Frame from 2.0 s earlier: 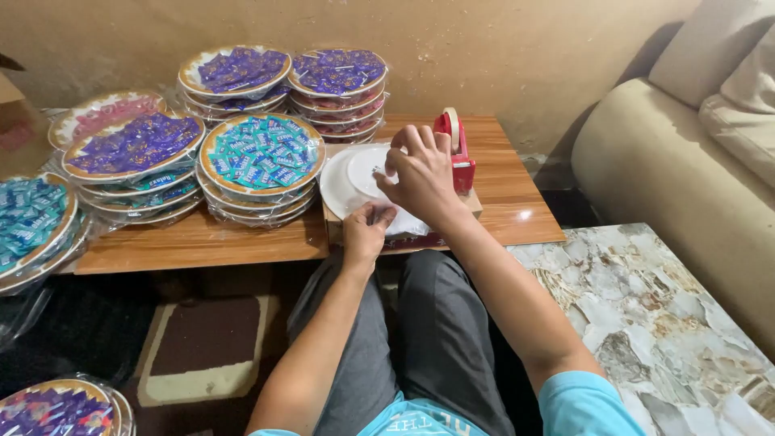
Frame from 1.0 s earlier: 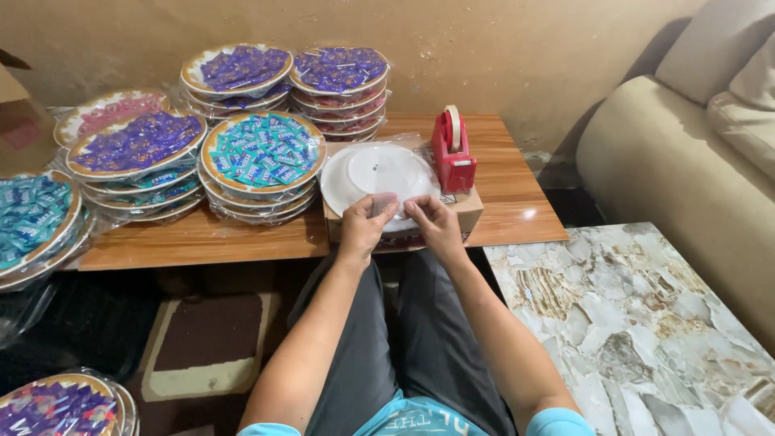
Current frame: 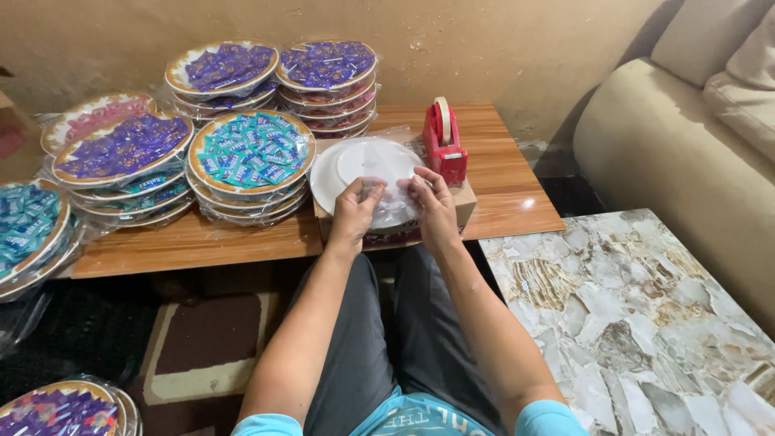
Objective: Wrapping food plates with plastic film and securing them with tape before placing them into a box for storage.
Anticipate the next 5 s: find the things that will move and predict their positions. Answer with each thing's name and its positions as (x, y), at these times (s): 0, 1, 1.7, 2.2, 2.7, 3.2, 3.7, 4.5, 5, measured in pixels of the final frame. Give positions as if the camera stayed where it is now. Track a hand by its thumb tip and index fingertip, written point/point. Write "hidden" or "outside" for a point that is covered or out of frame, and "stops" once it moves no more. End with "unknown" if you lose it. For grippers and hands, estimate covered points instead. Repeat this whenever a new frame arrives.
left hand: (384, 185)/(386, 180) (376, 173)/(388, 176) (385, 178)/(393, 167) (388, 179)/(394, 169) (388, 170)/(379, 155) (381, 171)/(389, 164) (384, 213)/(386, 184) (390, 211)/(385, 187) (381, 223)/(377, 205)
right hand: (415, 179)/(415, 169) (393, 168)/(404, 167) (401, 178)/(403, 165) (394, 180)/(403, 163) (397, 173)/(409, 159) (391, 189)/(389, 167) (395, 188)/(395, 168) (398, 208)/(398, 201) (395, 209)/(389, 206)

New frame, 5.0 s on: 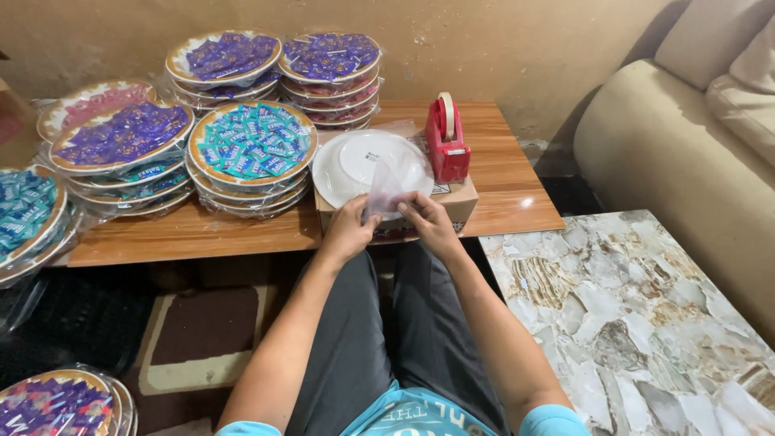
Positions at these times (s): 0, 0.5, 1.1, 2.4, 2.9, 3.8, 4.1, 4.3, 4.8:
left hand: (383, 217)/(380, 199) (392, 206)/(387, 198) (391, 205)/(389, 197) (378, 190)/(385, 178) (380, 184)/(389, 183) (382, 187)/(385, 170) (387, 188)/(387, 169) (386, 187)/(384, 170) (391, 178)/(391, 179)
right hand: (398, 204)/(392, 200) (395, 204)/(393, 200) (392, 207)/(390, 204) (398, 173)/(412, 174) (399, 152)/(404, 153) (400, 169)/(399, 153) (395, 173)/(393, 166) (399, 168)/(402, 161) (398, 162)/(397, 154)

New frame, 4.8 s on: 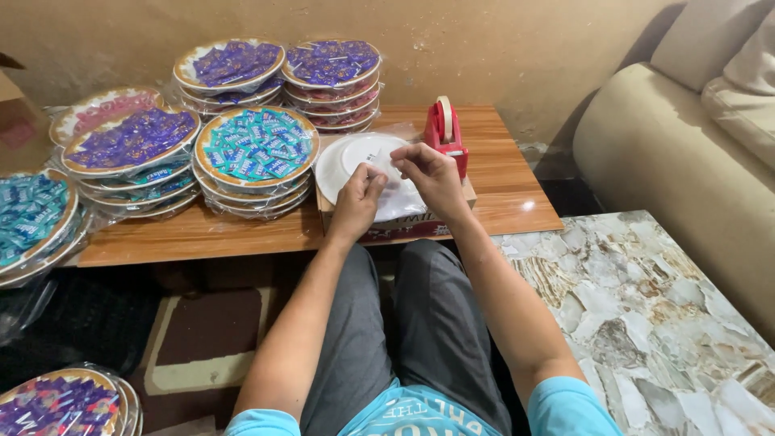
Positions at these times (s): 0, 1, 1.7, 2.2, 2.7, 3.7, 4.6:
left hand: (388, 177)/(389, 179) (377, 156)/(376, 147) (390, 169)/(388, 170) (383, 174)/(386, 165) (386, 180)/(389, 177) (379, 179)/(385, 176) (382, 185)/(381, 190)
right hand: (395, 161)/(393, 154) (395, 167)/(397, 158) (395, 177)/(397, 169) (393, 174)/(397, 167) (395, 191)/(397, 171) (395, 194)/(391, 178) (389, 194)/(390, 181)

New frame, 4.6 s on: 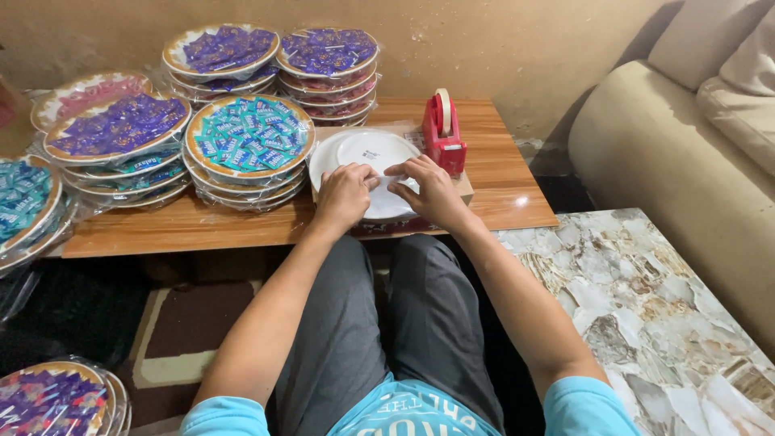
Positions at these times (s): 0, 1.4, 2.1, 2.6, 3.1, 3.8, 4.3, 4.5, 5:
left hand: (379, 179)/(377, 183) (378, 185)/(382, 184) (378, 202)/(374, 198) (377, 189)/(364, 195) (372, 182)/(358, 191) (380, 186)/(371, 174) stops
right hand: (387, 189)/(387, 175) (393, 192)/(392, 184) (395, 202)/(397, 196) (396, 190)/(399, 184) (393, 186)/(402, 183) (394, 185)/(403, 183) (386, 181)/(399, 181) (385, 179)/(398, 182) (421, 167)/(425, 166)

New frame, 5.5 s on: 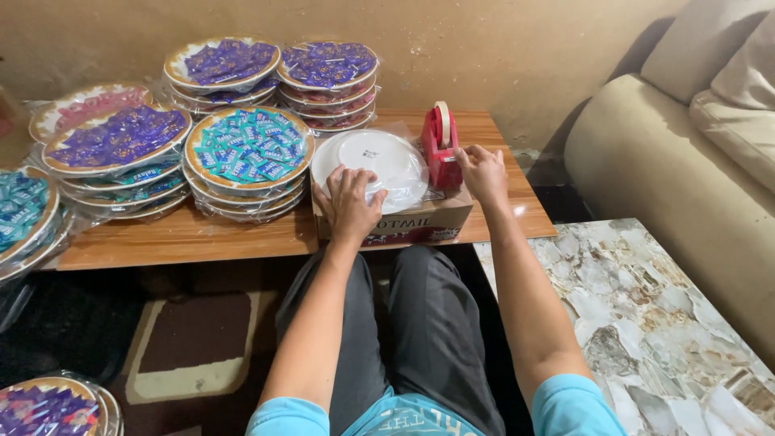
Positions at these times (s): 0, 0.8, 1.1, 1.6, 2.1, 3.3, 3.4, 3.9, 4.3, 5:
strip of clear tape: hidden (451, 151) (452, 158) (454, 163) (452, 162) (411, 186) (412, 185) (396, 190) stops
right hand: (455, 151)/(460, 152) (453, 147)/(458, 153) (454, 157)/(458, 161) (454, 163)/(457, 167) (455, 162)/(455, 167) (397, 192)/(431, 174) (398, 193)/(428, 176) (403, 183)/(395, 187) (395, 190)/(396, 186) (400, 193)/(396, 179)

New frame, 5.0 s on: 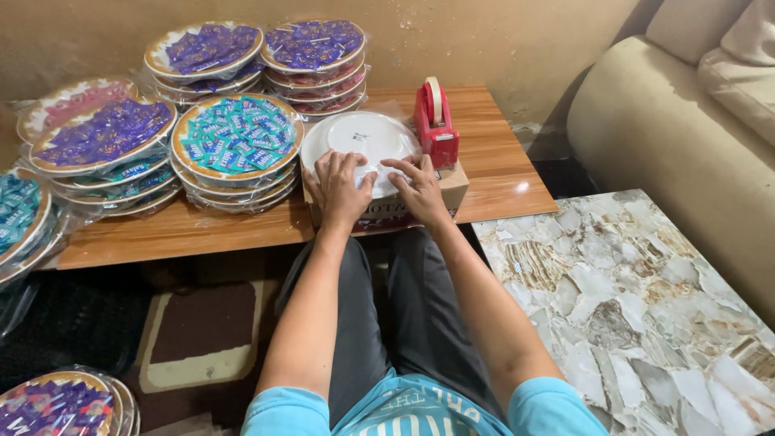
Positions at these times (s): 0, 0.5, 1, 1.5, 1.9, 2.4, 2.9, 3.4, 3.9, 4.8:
white plate in clear plastic wrap: (361, 154) (361, 154) (360, 159) (359, 173) (357, 176) (353, 182) (368, 165) (360, 169) (369, 169) (366, 160)
left hand: (373, 176)/(365, 164) (373, 175)/(366, 165) (361, 167)/(338, 162) (334, 172)/(318, 152) (337, 168)/(309, 153) (331, 193)/(310, 166) (337, 157)/(331, 136) (352, 175)/(346, 163) (339, 160)/(343, 148) (351, 159)/(349, 149)
right hand: (389, 176)/(385, 161) (397, 184)/(387, 168) (420, 171)/(414, 152) (416, 167)/(411, 161) (415, 167)/(410, 164) (436, 153)/(423, 154) (428, 156)/(418, 156) (449, 157)/(437, 158) (445, 158)/(437, 160) (433, 166)/(432, 163)

